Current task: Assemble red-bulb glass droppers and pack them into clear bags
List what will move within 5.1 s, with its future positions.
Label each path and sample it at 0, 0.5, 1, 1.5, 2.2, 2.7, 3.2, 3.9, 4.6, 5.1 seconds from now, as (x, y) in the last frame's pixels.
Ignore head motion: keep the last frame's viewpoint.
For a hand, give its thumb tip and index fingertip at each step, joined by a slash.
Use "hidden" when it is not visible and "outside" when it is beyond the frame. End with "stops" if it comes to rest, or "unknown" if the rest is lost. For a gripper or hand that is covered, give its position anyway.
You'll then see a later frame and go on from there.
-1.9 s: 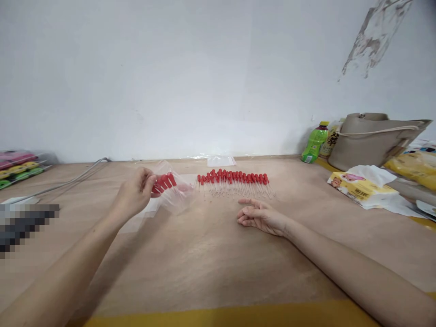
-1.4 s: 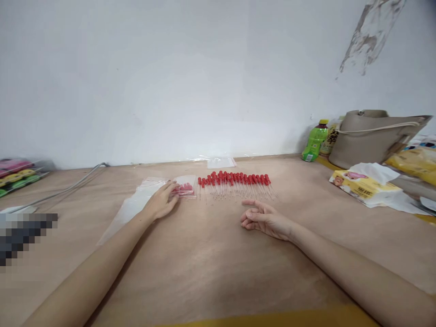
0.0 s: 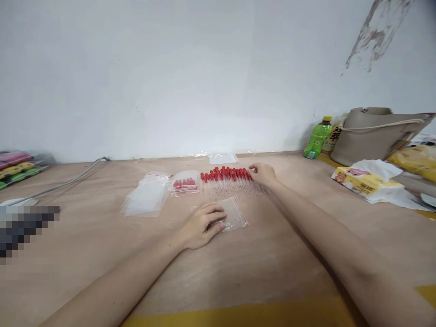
clear zip bag: (223, 215) (222, 215) (230, 215) (230, 213) (232, 213) (230, 216) (238, 213) (240, 213) (242, 215) (230, 218)
red-bulb glass dropper: hidden (247, 178) (259, 203) (251, 205) (241, 215) (234, 223) (242, 221) (241, 224) (238, 226) (238, 226)
left hand: (224, 225)/(231, 216) (219, 227)/(231, 217) (223, 225)/(233, 216) (223, 224)/(234, 213) (231, 230)/(238, 213) (232, 230)/(240, 214) (220, 232)/(229, 218) (222, 231)/(230, 220) (219, 230)/(230, 219) (221, 237)/(232, 219)
right hand: (249, 170)/(249, 168) (244, 165)/(244, 168) (267, 184)/(270, 190) (260, 192)/(263, 196) (251, 215)/(247, 212) (243, 229)/(243, 224) (252, 211)/(255, 212) (252, 212)/(256, 206) (257, 205)/(262, 207) (210, 186)/(209, 180)

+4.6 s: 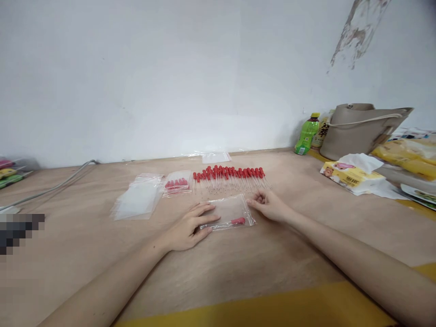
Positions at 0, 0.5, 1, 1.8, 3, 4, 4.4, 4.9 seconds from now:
clear zip bag: (228, 213) (220, 219) (226, 215) (230, 214) (229, 213) (218, 217) (224, 214) (225, 214)
red-bulb glass dropper: hidden hidden (208, 178) (258, 195) (227, 219) stops
red-bulb glass dropper: hidden hidden hidden hidden hidden (198, 178) (258, 190) (253, 195)
left hand: (211, 229)/(222, 218) (212, 236)/(223, 218) (212, 232)/(223, 220) (213, 232)/(223, 214) (214, 232)/(223, 213) (205, 233)/(217, 216) (208, 231)/(218, 214) (209, 231)/(218, 207)
right hand: (248, 202)/(253, 204) (202, 186)/(201, 179) (205, 182)/(207, 174) (259, 191)/(268, 188) (249, 206)/(245, 204) (191, 178)/(198, 177) (255, 195)/(257, 174) (257, 191)/(260, 187)

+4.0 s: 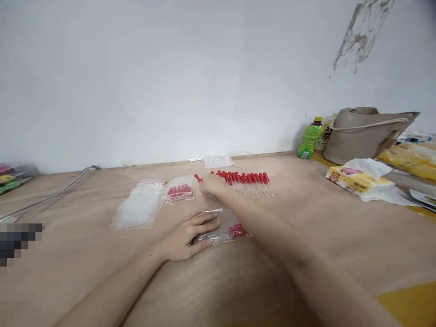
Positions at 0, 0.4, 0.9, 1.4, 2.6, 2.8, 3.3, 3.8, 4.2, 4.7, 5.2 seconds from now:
clear zip bag: (224, 225) (230, 223) (231, 222) (234, 223) hidden hidden (235, 223) (233, 223) (232, 222) (235, 225) (235, 224)
red-bulb glass dropper: (202, 183) (265, 197) (260, 203) (241, 223) (234, 225) stops
red-bulb glass dropper: hidden hidden hidden hidden (234, 176) (246, 173) (265, 201) (245, 217) (233, 219) stops
left hand: (211, 243)/(222, 225) (214, 241)/(224, 223) (215, 240)/(224, 215) unknown
right hand: (194, 183)/(202, 182) (261, 202)/(262, 180) (263, 198)/(266, 193) (255, 218)/(248, 220) (229, 170)/(230, 172) (242, 161)/(240, 164) (274, 189)/(277, 193) (254, 213)/(255, 212) (250, 214)/(248, 216) (238, 192)/(237, 184) (231, 187)/(232, 181)

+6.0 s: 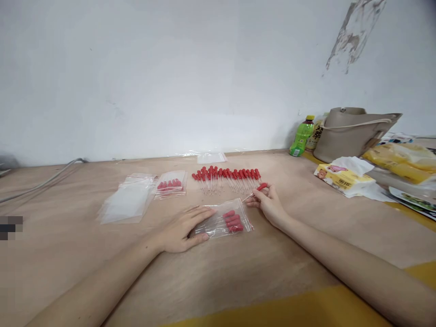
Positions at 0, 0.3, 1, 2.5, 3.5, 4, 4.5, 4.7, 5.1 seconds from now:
clear zip bag: (224, 219) (223, 217) (224, 216) (226, 208) (176, 181) stops
clear zip bag: hidden hidden hidden (123, 199) (123, 199) (129, 193) (144, 189) (213, 220) (218, 219)
red-bulb glass dropper: (253, 193) (235, 201) (223, 213) hidden hidden hidden hidden hidden hidden
left hand: (207, 237)/(216, 211) (208, 237)/(218, 211) (209, 235)/(218, 210) (202, 209)/(201, 197) (182, 176)/(178, 171) (143, 198)/(140, 199) (144, 188)/(150, 179) (200, 236)/(211, 216) (209, 241)/(220, 219)
right hand: (252, 189)/(261, 187) (248, 192)/(245, 195) (239, 207)/(238, 206) (241, 201)/(236, 202) (242, 202)/(247, 203) (241, 203)/(246, 203) (246, 199)/(247, 200) (258, 188)/(257, 188) (257, 169)/(259, 169)

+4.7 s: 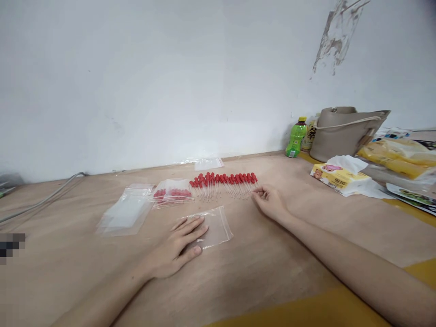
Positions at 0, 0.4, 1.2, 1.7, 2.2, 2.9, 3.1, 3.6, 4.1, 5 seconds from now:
clear zip bag: (206, 229) (212, 227) (212, 226) (214, 227) (219, 225) (220, 226) (219, 225) (220, 224) (221, 227) (224, 226)
red-bulb glass dropper: (255, 183) (256, 183) (250, 200) (232, 223) (233, 222) (224, 227) (222, 230) stops
red-bulb glass dropper: hidden hidden hidden hidden hidden hidden (255, 186) (256, 185) (265, 182) (230, 223)
left hand: (197, 244)/(208, 224) (207, 249)/(217, 226) (204, 243)/(214, 221) (207, 242)/(213, 218) (214, 242)/(220, 219) (214, 243)/(219, 218) (214, 242)/(220, 220) (208, 234)/(206, 233) (206, 241)/(211, 234) (212, 245)/(217, 219)
right hand: (255, 193)/(254, 192) (254, 173)/(256, 173) (258, 181)/(260, 185) (247, 221)/(246, 217) (244, 224)/(243, 221) (238, 223)/(245, 223) (239, 219)/(245, 222) (255, 185)/(258, 180) (259, 180)/(261, 171) (244, 222)/(240, 220)

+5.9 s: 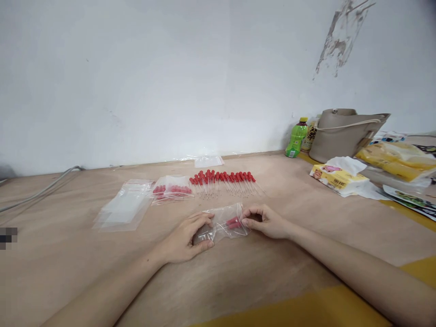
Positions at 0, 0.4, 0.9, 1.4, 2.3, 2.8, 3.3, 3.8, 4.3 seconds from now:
red-bulb glass dropper: hidden (256, 185) (257, 184) (261, 190) (226, 222) stops
red-bulb glass dropper: hidden hidden hidden hidden (252, 181) (252, 181) (256, 177) (245, 203) (224, 219)
left hand: (212, 244)/(215, 229) (212, 245)/(215, 229) (209, 236)/(217, 230) (210, 238)/(221, 225) (212, 239)/(218, 218) (212, 238)/(207, 233) (211, 239)/(209, 232) (212, 239)/(216, 218) (213, 239)/(217, 216)
right hand: (244, 222)/(245, 225) (242, 224)/(245, 220) (256, 184)/(257, 178) (262, 184)/(266, 171) (241, 219)/(239, 218) (250, 175)/(253, 176) (254, 164)/(254, 172) (254, 194)/(257, 193) (236, 213)/(239, 216)

